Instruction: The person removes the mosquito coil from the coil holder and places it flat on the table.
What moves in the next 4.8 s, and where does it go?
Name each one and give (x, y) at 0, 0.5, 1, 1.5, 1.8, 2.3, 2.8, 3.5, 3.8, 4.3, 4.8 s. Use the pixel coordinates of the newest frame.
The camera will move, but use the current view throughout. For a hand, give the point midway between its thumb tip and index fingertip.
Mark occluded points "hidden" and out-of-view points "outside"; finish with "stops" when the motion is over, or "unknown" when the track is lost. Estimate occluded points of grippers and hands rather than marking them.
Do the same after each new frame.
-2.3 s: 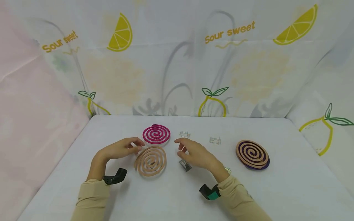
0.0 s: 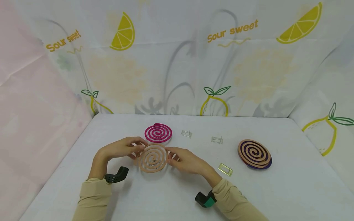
tan mosquito coil: (153, 158) (158, 154) (166, 149) (172, 146) (175, 145) (179, 143) (182, 144) (185, 144) (186, 143) (190, 142) (195, 141)
left hand: (142, 148) (146, 146) (152, 141) (158, 141) (161, 140) (165, 140) (168, 140) (171, 139) (173, 139) (177, 137) (180, 136)
right hand: (161, 155) (167, 150) (174, 144) (179, 140) (181, 139) (185, 137) (188, 137) (191, 137) (193, 137) (197, 135) (201, 134)

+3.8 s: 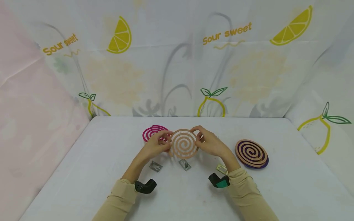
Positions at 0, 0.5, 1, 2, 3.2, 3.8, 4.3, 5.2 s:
tan mosquito coil: (184, 144) (188, 143) (192, 141) (199, 139) (209, 137) (215, 136) (221, 136) (232, 138)
left hand: (170, 140) (174, 138) (178, 137) (185, 134) (195, 133) (200, 133) (206, 134) (218, 138)
right hand: (190, 137) (195, 135) (198, 134) (205, 132) (214, 129) (219, 127) (225, 127) (236, 128)

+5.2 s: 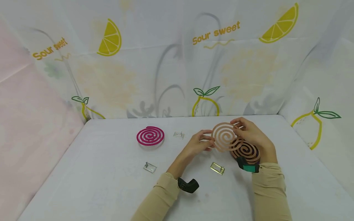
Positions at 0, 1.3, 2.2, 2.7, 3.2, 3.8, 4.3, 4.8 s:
tan mosquito coil: (225, 137) (237, 143) (242, 146) (243, 148) stops
left hand: (211, 137) (221, 143) (225, 146) (226, 148) (228, 150) stops
right hand: (229, 127) (237, 131) (240, 134) stops

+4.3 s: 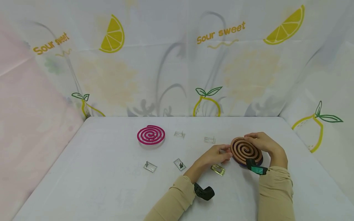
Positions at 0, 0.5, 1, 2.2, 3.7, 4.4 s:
left hand: (230, 152) (229, 152) (225, 148) (196, 129) (157, 124) (131, 128)

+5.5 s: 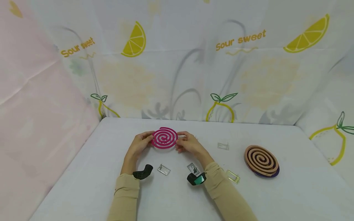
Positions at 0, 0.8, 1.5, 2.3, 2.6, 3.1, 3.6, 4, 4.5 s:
magenta mosquito coil: (164, 138) (164, 137) (164, 136) (173, 134) (177, 134) (185, 136) (191, 136) (195, 138) (199, 139)
left hand: (151, 134) (150, 133) (150, 131) (159, 129) (163, 129) (171, 130) (176, 131) (180, 132) (184, 134)
right hand: (173, 138) (172, 137) (173, 136) (183, 133) (187, 133) (195, 134) (200, 134) (205, 136) (209, 136)

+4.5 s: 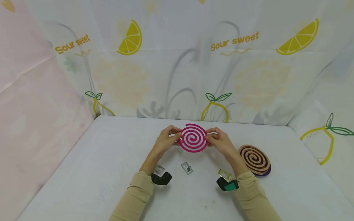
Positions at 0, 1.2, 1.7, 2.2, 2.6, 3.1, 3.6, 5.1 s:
magenta mosquito coil: (193, 138) (203, 141) (210, 142) (217, 141) (222, 141) (228, 143) (234, 144) (249, 149)
left hand: (179, 133) (188, 138) (195, 139) (202, 139) (206, 139) (212, 141) (219, 144) (233, 148)
right hand: (203, 135) (213, 135) (219, 135) (226, 133) (230, 133) (236, 134) (242, 134) (256, 140)

